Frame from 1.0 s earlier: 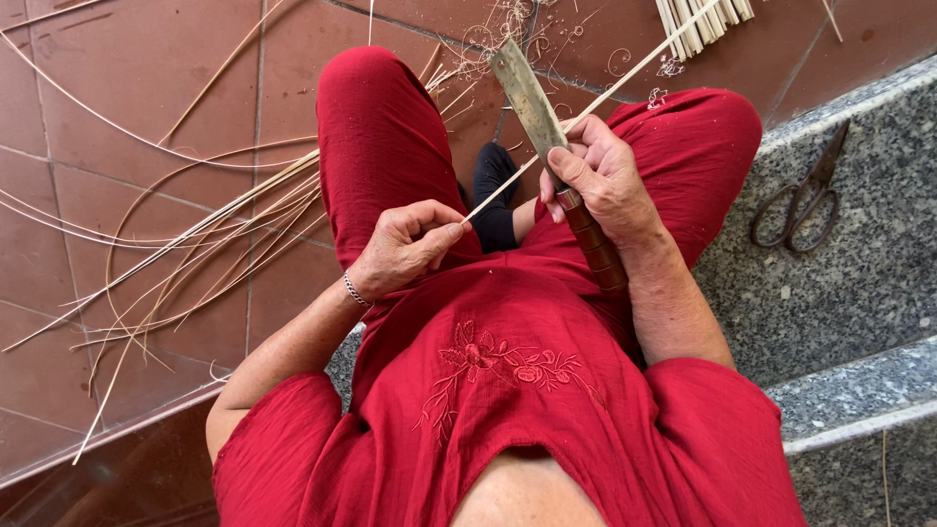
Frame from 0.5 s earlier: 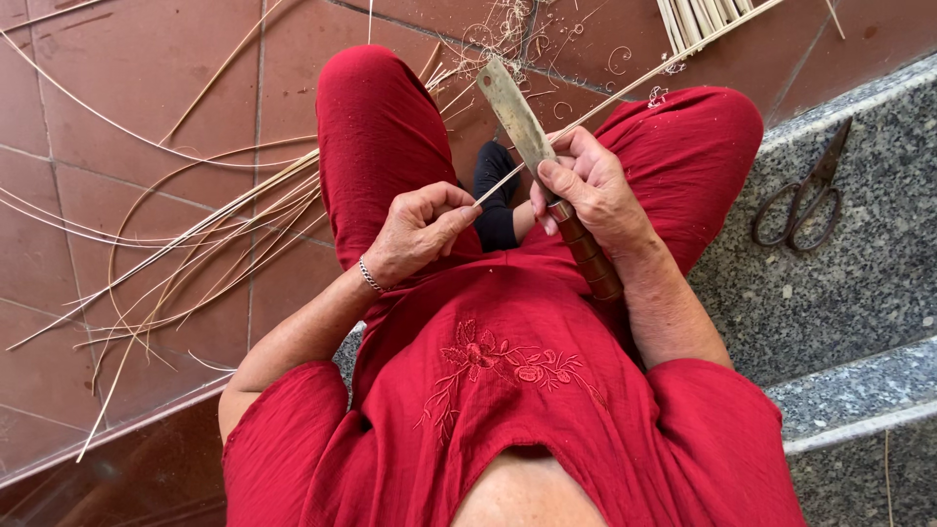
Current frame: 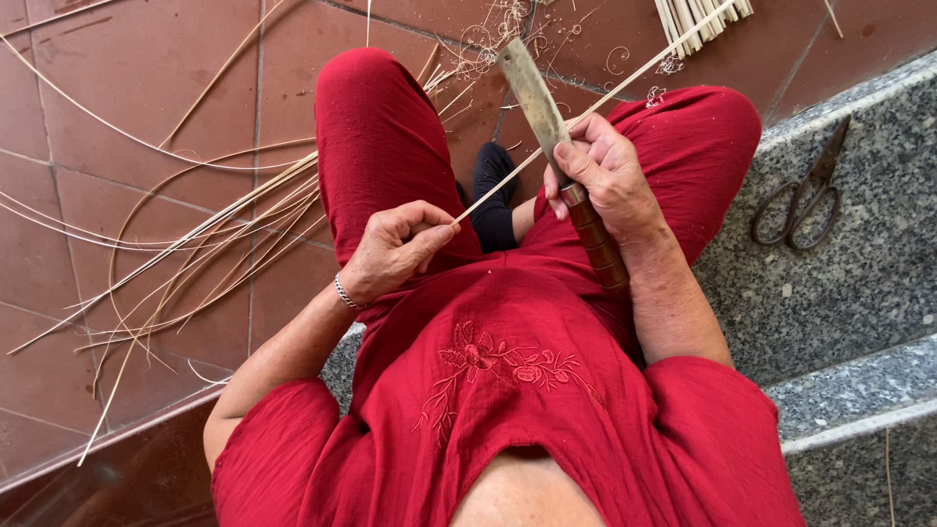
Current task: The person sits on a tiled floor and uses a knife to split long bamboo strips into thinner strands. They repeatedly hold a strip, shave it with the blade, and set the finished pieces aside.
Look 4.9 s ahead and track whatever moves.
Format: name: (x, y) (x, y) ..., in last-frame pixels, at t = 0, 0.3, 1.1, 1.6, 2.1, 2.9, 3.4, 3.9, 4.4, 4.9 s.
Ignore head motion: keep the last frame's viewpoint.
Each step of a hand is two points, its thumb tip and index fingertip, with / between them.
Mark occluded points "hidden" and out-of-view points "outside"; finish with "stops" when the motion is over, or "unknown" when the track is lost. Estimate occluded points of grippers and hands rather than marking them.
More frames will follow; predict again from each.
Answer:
knife with wooden handle: (562, 164) (587, 145) (688, 119) (711, 132) (565, 171) (659, 106) (658, 100) (630, 107) (605, 117) (591, 132)
long bamboo strip: (586, 114) (589, 116) (567, 151) (519, 105) (560, 107) (290, 145) hidden hidden hidden hidden
long bamboo strip: (223, 70) (223, 70) (223, 70) (223, 70) (223, 70) (223, 70) (223, 70) (223, 70) (223, 70) (92, 75)
left hand: (448, 230)/(455, 229) (433, 238)/(442, 236) (393, 249)/(400, 249) (427, 210)/(433, 207) (438, 217)/(449, 220) (243, 168)/(249, 169) (274, 213)/(271, 201) (378, 166)/(341, 116) (362, 103)/(348, 98) (340, 47)/(340, 36)
right hand: (565, 143)/(563, 141) (590, 125)/(587, 123) (701, 82)/(685, 83) (725, 94)/(704, 93) (567, 153)/(546, 116) (671, 55)/(638, 44) (659, 53)/(633, 47) (631, 61)/(608, 60) (607, 73)/(595, 66) (589, 93)/(583, 81)

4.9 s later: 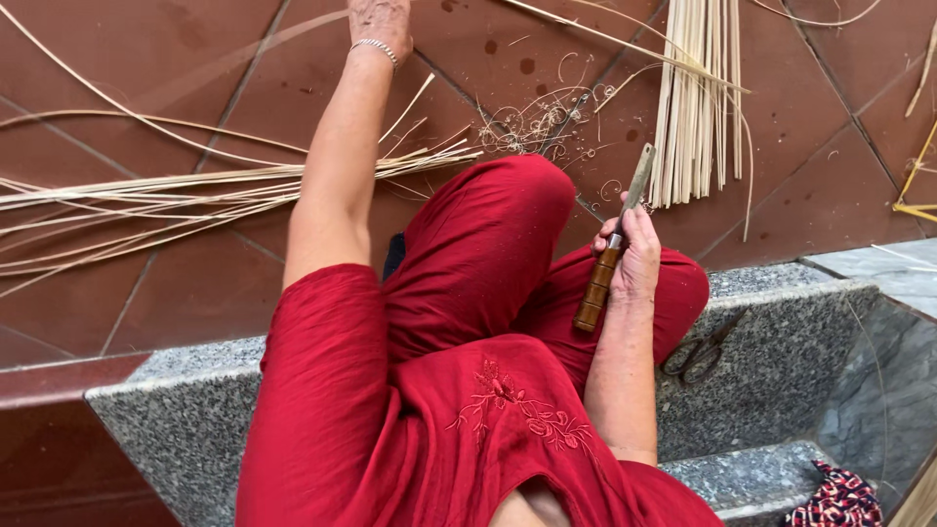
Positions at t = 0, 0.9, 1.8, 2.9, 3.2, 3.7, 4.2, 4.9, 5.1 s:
knife with wooden handle: (616, 239) (618, 291) (618, 299) (643, 292) (649, 285) (671, 281) (664, 304) (637, 303) (621, 318)
long bamboo strip: (278, 40) (838, 460) (778, 443) outside outside outside (838, 462) (901, 459) (920, 455)
left hand: (402, 21)/(406, 9) (538, 259)/(541, 256) (535, 297)/(534, 290) (460, 294)/(458, 285) (452, 291)/(451, 284) (449, 282)/(454, 267) (589, 286)/(589, 279) (558, 299)/(555, 302) (556, 293)/(556, 288)
right hand: (632, 210)/(626, 193) (628, 286)/(629, 250) (631, 291)/(621, 275) (657, 283)/(648, 272) (660, 279)/(652, 269) (685, 274)/(682, 263) (678, 300)/(677, 260) (643, 300)/(642, 263) (633, 314)/(641, 259)

